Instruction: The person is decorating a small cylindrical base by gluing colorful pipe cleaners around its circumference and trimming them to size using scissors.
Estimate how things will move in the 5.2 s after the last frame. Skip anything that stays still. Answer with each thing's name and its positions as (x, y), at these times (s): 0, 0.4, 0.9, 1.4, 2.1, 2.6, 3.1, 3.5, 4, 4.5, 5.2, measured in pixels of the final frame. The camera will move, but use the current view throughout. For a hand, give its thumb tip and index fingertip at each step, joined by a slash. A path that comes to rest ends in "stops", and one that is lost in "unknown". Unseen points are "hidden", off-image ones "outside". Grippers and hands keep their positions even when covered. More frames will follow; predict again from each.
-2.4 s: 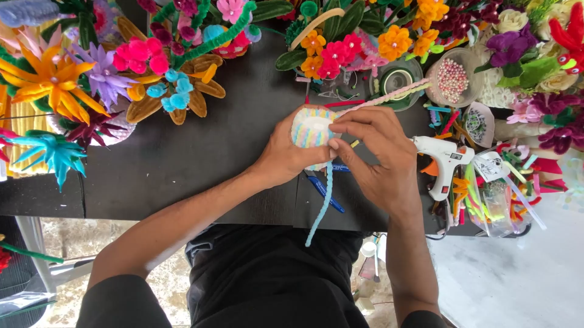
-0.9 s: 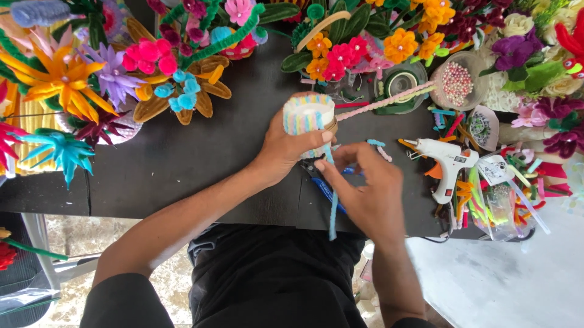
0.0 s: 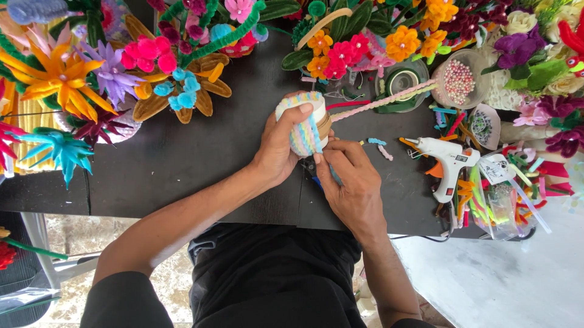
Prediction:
white cup covered in pastel pipe cleaners: (304, 122) (303, 120) (307, 114) (310, 116) (309, 117) (312, 119) (317, 133) (316, 132) (313, 144) stops
light blue pipe cleaner: (315, 137) (330, 164) (346, 178) (346, 187) (339, 166) (333, 198) (348, 179) (336, 178) (330, 184) (323, 186) (315, 188)
left hand: (312, 99)/(320, 102) (316, 115)/(311, 95) (340, 144)/(305, 87) (337, 142)/(313, 93) (344, 145)/(311, 89) (343, 146)/(311, 96) (340, 160)/(341, 133) (342, 148)/(343, 133) (342, 139)/(338, 141) (341, 140)/(340, 140) (340, 138)/(350, 129)
right hand: (318, 153)/(319, 159) (323, 152)/(323, 151) (346, 154)/(331, 155) (337, 159)/(335, 153) (339, 156)/(337, 156) (334, 157)/(331, 158) (360, 148)/(357, 151) (345, 146)/(340, 147) (355, 141)/(355, 131) (344, 132)/(344, 130) (351, 126)/(350, 127)

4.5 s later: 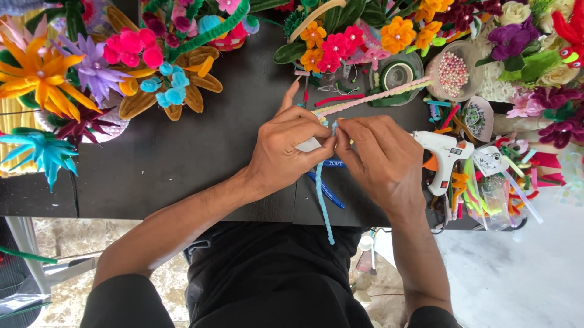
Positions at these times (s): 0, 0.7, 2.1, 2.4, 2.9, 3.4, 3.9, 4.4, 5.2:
white cup covered in pastel pipe cleaners: (309, 141) (309, 141) (304, 138) (314, 140) (308, 114) (308, 115) (313, 133) stops
light blue pipe cleaner: (318, 182) (310, 184) (309, 179) (344, 167) (334, 157) (329, 155) (329, 198) stops
pale yellow pipe cleaner: (381, 96) (382, 96) (387, 97) (388, 97) (376, 133) stops
pale pink pipe cleaner: (374, 97) (375, 96) (380, 97) (383, 96) (379, 117) stops
left hand: (336, 135)/(335, 135) (335, 132)/(345, 123) (334, 132)/(337, 124) (321, 179)/(339, 108) (332, 153)/(317, 81) (331, 142)/(322, 85) (329, 153)/(332, 97) stops
right hand: (339, 127)/(339, 124) (346, 120)/(345, 122) (323, 144)/(321, 145) (355, 131)/(353, 133) (329, 153)/(338, 142) (322, 154)/(330, 142) (332, 136)/(329, 133) (332, 140)/(329, 140) (328, 143)/(326, 141)

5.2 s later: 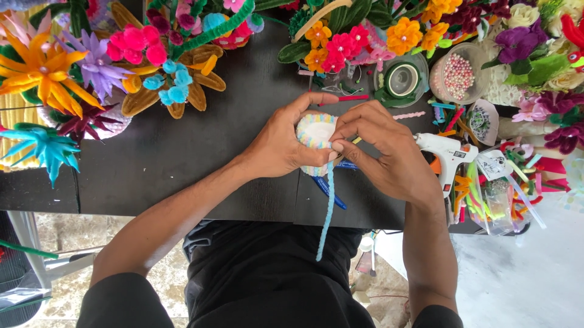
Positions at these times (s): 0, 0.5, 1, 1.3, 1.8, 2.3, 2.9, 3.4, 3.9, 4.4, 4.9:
white cup covered in pastel pipe cleaners: (317, 137) (316, 124) (312, 119) (311, 118) (319, 122) (308, 111) (305, 110) (307, 112) (309, 114) (311, 116) (300, 106)
light blue pipe cleaner: (330, 196) (339, 184) (328, 138) (328, 137) (362, 169) (356, 134) (372, 134) (371, 133) (372, 136) (373, 144) (373, 144)
blue-handled cutters: (325, 178) (325, 178) (325, 178) (325, 178) (325, 178) (325, 178) (354, 183) (343, 167) (342, 165) (342, 166) (343, 179)
left hand: (332, 158)/(335, 99) (333, 138)/(328, 88) (320, 117)/(317, 82) (316, 110)/(319, 80) (334, 137)/(331, 91) (322, 122)/(308, 85) (320, 120)/(303, 83) (324, 125)/(303, 84) (327, 127)/(307, 86) (328, 130)/(308, 91) (315, 116)/(294, 78)
right hand: (333, 144)/(331, 142) (339, 131)/(345, 113) (334, 147)/(336, 145) (329, 144)/(334, 144) (337, 143)/(339, 144) (314, 197)/(343, 165) (348, 206)/(360, 171) (354, 185)/(327, 162) (354, 180)/(325, 169) (352, 179)/(323, 178) (338, 191)/(339, 163)

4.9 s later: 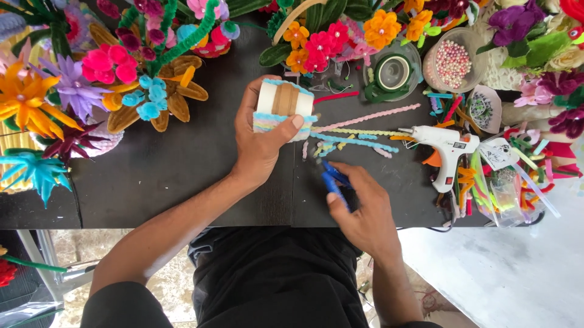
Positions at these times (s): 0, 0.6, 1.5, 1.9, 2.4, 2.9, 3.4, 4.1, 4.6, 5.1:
white cup covered in pastel pipe cleaners: (284, 109) (295, 117) (300, 123) (304, 124) (304, 124) (298, 119) (278, 105) (272, 101) (296, 115) (295, 115)
pale yellow pipe cleaner: (367, 132) (367, 132) (367, 132) (367, 132) (367, 132) (367, 132) (388, 134) (329, 95) (352, 85) (373, 102)
pale pink pipe cleaner: (370, 117) (370, 117) (370, 117) (370, 117) (370, 117) (370, 117) (370, 117) (372, 117) (352, 135) (375, 132)
blue-handled cutters: (334, 179) (320, 177) stops
left hand: (299, 118)/(275, 82) (314, 132)/(286, 89) (322, 141)/(291, 93) (323, 147)/(298, 95) (320, 143)/(301, 90) (300, 126)/(288, 75) (271, 97)/(290, 74) (285, 118)/(273, 58) (305, 127)/(300, 80) (306, 124)/(298, 79)
right hand: (330, 192)/(330, 163) (337, 159)/(342, 150) (327, 140)/(324, 139) (332, 140)/(328, 142) (337, 140)/(336, 140) (342, 143)/(339, 136) (313, 122)/(313, 121) (346, 103)/(349, 96) (364, 93)/(370, 85) (373, 105)/(400, 97)

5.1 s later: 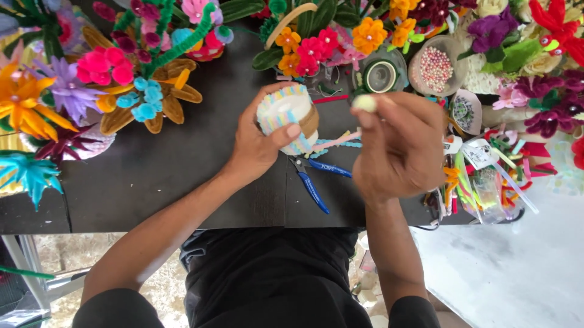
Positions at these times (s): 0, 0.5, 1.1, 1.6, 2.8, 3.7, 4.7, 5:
white cup covered in pastel pipe cleaners: (288, 118) (287, 114) (286, 114) (286, 115) (299, 136) (302, 137) (289, 119) (293, 119)
pale yellow pipe cleaner: (365, 103) (303, 112) (298, 118) (294, 119) (316, 194) (316, 193) (300, 134) (298, 131)
left hand: (299, 126)/(291, 83) (296, 126)/(293, 87) (308, 127)/(291, 80) (308, 127)/(291, 82) (316, 148)/(313, 112) (321, 156)/(315, 115) (297, 115)/(292, 91) (307, 129)/(296, 99)
right hand: (364, 108)/(389, 101) (307, 122)/(316, 119) (310, 137)/(317, 124) (305, 143)/(313, 128) (311, 134)/(308, 126) (315, 140)/(312, 138) (311, 146)/(312, 148) (310, 146)/(313, 145)

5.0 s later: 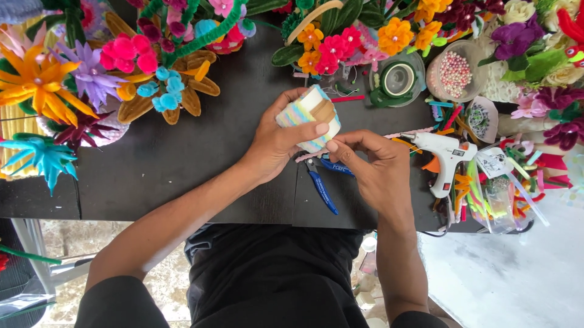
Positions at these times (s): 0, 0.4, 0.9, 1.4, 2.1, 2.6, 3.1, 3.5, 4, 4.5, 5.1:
white cup covered in pastel pipe cleaners: (309, 118) (301, 112) (297, 107) (292, 108) (293, 109) (292, 108) (294, 108) (282, 98) (295, 103) stops
pale yellow pipe cleaner: (316, 130) (325, 134) (341, 136) (356, 130) (351, 129) (357, 129) (361, 119) stops
blue-handled cutters: (324, 178) (324, 178) (327, 186) (327, 172) (326, 167) (327, 166) (327, 163) (332, 173) (332, 165) (322, 162) (322, 162)
left hand: (324, 128)/(313, 97) (321, 128)/(299, 88) (314, 119)/(297, 84) (309, 115)/(287, 83) (309, 115)/(286, 81) (309, 114)/(287, 82) (310, 114)/(288, 82) (295, 102)/(273, 76) (304, 105)/(280, 79) (313, 109)/(277, 79) (312, 108)/(276, 78)
right hand: (326, 146)/(329, 145) (338, 163)/(353, 156) (323, 207)/(343, 173) (332, 190)/(315, 170) (331, 178)/(313, 166) (332, 174)/(312, 167) (330, 171)/(311, 172) (324, 191)/(341, 156) (332, 163)/(349, 140) (325, 116)/(328, 107) (326, 114)/(329, 100)

